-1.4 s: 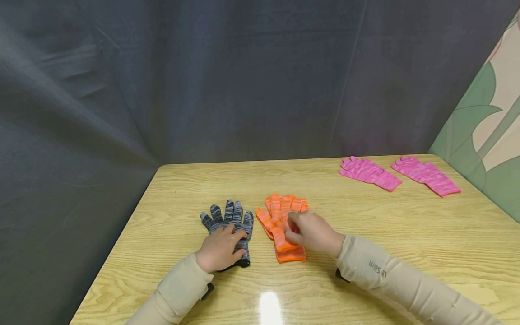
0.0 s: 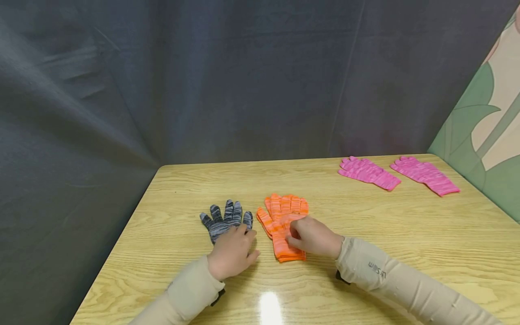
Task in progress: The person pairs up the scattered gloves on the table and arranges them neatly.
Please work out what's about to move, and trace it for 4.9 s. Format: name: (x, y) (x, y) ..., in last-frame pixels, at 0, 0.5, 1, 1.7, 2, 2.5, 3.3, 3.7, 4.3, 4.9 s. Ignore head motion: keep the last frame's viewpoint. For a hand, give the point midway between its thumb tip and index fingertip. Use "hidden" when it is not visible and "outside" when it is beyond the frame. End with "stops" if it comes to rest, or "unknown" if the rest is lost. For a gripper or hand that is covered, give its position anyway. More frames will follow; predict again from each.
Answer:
left hand: (263, 244) (291, 263) (293, 261) (291, 256) (290, 256) (291, 260) stops
right hand: (298, 241) (298, 244) (298, 243) (295, 216) (284, 203) (278, 195) (271, 198) (280, 192) (284, 194) (297, 195)

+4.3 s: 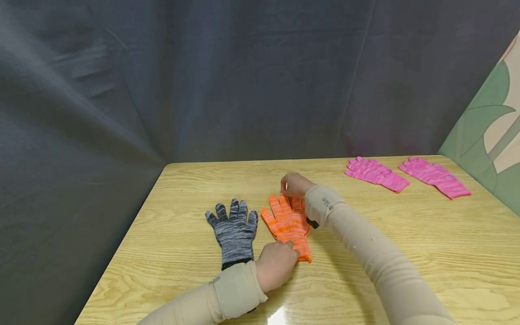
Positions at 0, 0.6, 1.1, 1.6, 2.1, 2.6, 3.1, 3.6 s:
left hand: (298, 262) (297, 262) (298, 263) (299, 258) (298, 258) (298, 257) (299, 260) (303, 253)
right hand: (290, 194) (303, 196) (302, 196) (313, 200) stops

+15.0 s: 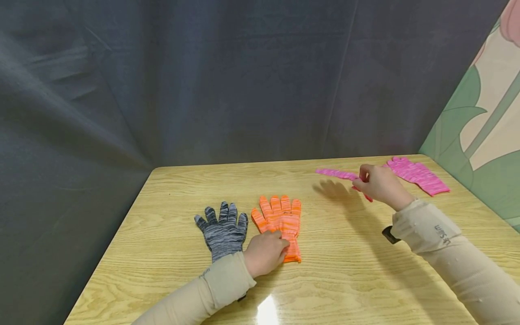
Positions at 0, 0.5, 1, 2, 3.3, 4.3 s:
pink knit glove: (344, 175) (343, 178) (341, 183) (337, 196) (330, 215) (330, 221)
right hand: (364, 185) (362, 188) (361, 191) (355, 202) (344, 229) (340, 239)

